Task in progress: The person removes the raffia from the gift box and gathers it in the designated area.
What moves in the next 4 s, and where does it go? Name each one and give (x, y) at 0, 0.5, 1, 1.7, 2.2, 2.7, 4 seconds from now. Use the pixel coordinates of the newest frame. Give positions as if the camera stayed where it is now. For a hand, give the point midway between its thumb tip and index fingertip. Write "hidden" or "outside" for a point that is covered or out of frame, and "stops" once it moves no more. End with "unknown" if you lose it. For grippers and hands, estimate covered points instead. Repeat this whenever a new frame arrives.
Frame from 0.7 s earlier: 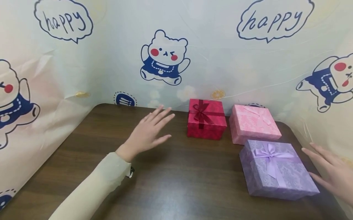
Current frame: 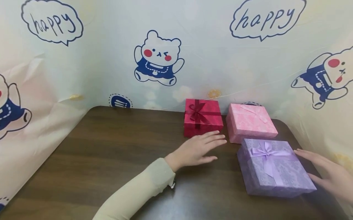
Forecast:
purple gift box lid with bow: (275, 166) (275, 166) (276, 166) (277, 165) (277, 165) (278, 163) (285, 157)
left hand: (216, 151) (239, 161) (247, 164) (250, 164) (250, 164) (249, 162) (253, 156)
right hand: (296, 163) (290, 163) (294, 165) (294, 163) (295, 162) (297, 161) (309, 159)

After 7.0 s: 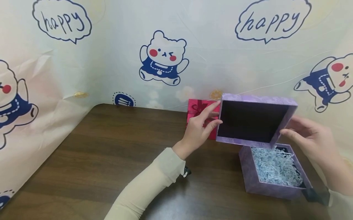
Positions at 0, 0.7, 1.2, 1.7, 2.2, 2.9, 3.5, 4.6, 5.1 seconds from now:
purple gift box lid with bow: (254, 121) (228, 97) (209, 90) (188, 87) (169, 89) (148, 93) (147, 104) (150, 112) (151, 116)
left hand: (217, 114) (196, 95) (177, 88) (159, 87) (140, 87) (117, 91) (117, 101) (125, 112) (128, 115)
right hand: (276, 125) (250, 94) (229, 87) (208, 90) (187, 95) (161, 105) (157, 114) (159, 121) (159, 123)

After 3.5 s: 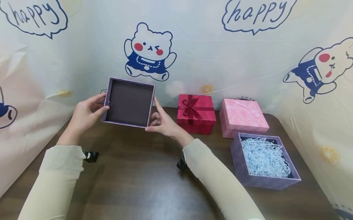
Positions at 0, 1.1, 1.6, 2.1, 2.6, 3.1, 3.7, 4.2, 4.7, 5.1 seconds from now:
purple gift box lid with bow: (129, 103) (135, 110) (138, 114) (140, 116) (139, 117) stops
left hand: (101, 100) (112, 111) (116, 114) (118, 116) (118, 118) (117, 116) (113, 112) (124, 108) (138, 109) (153, 110)
right hand: (144, 112) (148, 118) (149, 121) (149, 122) (149, 123) (152, 122) (150, 123) (167, 126) (192, 126) (224, 126)

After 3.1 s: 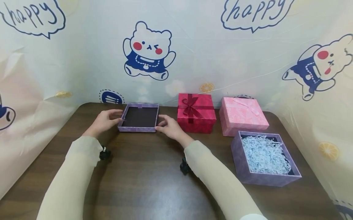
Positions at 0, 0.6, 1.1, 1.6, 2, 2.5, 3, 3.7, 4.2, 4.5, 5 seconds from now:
left hand: (117, 116) (113, 112) (123, 108) (138, 108) (153, 110) (178, 115) (213, 128) (256, 148) (267, 156) (270, 158) (272, 156)
right hand: (151, 122) (150, 122) (167, 125) (193, 125) (225, 125) (266, 136) (282, 153) (278, 158) stops

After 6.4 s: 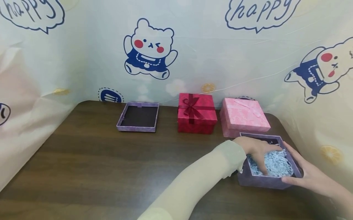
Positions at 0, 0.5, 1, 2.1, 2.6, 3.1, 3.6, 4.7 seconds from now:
bunch of light blue raffia: (273, 163) (273, 166) (273, 166) (273, 165) (276, 165) (279, 162) (277, 156) (272, 143)
left hand: (273, 163) (271, 168) (268, 169) (270, 164) (273, 162) (276, 155) (272, 148) (261, 131)
right hand: (280, 159) (280, 160) (280, 160) (280, 159) (280, 160) (281, 167) (279, 165) (281, 159)

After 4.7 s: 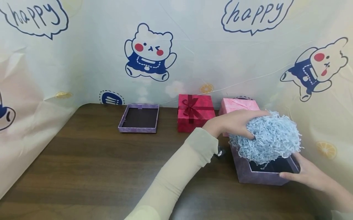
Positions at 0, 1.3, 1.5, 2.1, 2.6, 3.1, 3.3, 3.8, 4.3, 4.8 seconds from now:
bunch of light blue raffia: (267, 138) (207, 121) (195, 122) (161, 116) (130, 109) (102, 106) (97, 105) (94, 107) (101, 113) (101, 114)
left hand: (258, 129) (200, 113) (190, 115) (155, 107) (122, 99) (92, 94) (86, 93) (85, 97) (92, 105) (92, 106)

